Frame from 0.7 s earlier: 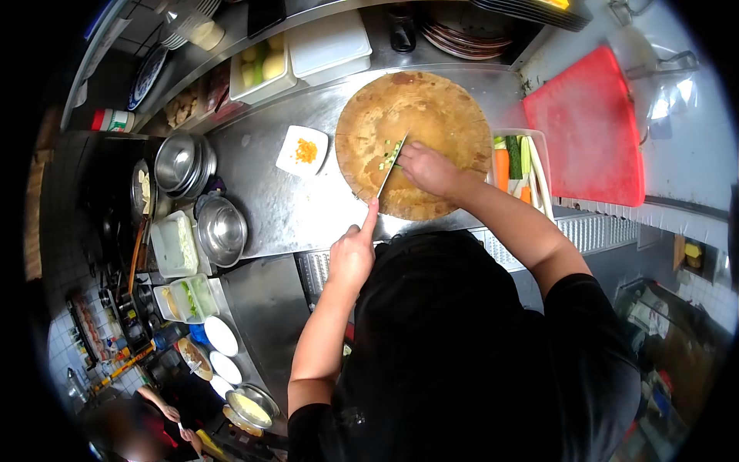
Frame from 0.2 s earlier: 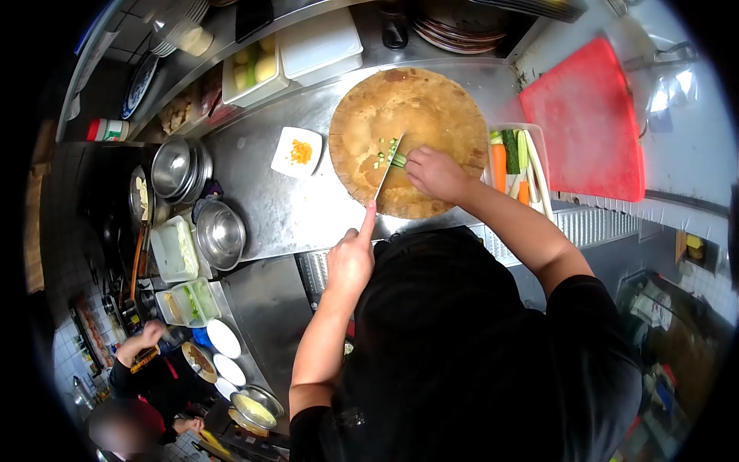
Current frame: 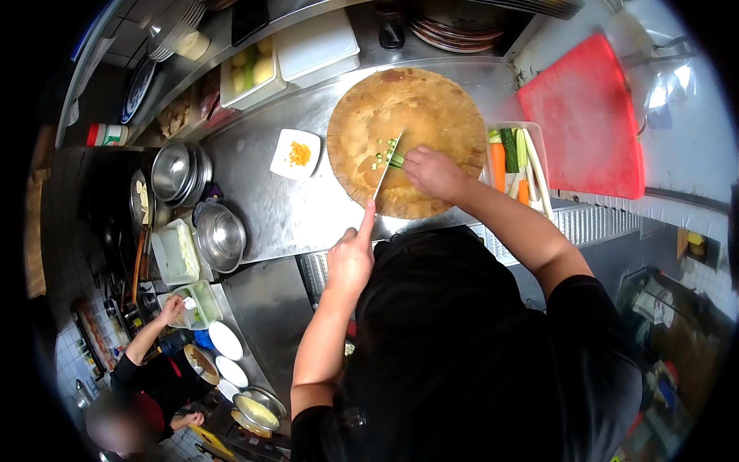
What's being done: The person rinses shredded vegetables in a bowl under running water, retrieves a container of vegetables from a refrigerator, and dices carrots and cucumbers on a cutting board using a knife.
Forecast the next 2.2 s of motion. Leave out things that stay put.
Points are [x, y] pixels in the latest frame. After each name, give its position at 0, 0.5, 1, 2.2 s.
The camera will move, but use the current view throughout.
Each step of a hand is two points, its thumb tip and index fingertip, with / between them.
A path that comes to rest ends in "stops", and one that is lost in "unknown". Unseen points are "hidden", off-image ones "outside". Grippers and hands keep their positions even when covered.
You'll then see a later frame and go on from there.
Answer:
steel cleaver: [387, 167] [396, 168] [399, 171] [412, 177]
bunch of green cucumber strips: [398, 161] [404, 161] [406, 165] [418, 171]
left hand: [362, 241]/[371, 201] [369, 243]/[379, 204] [373, 243]/[382, 207] [383, 250]/[392, 213]
right hand: [411, 176]/[412, 172] [412, 176]/[411, 174] [414, 179]/[415, 175] [428, 185]/[425, 181]

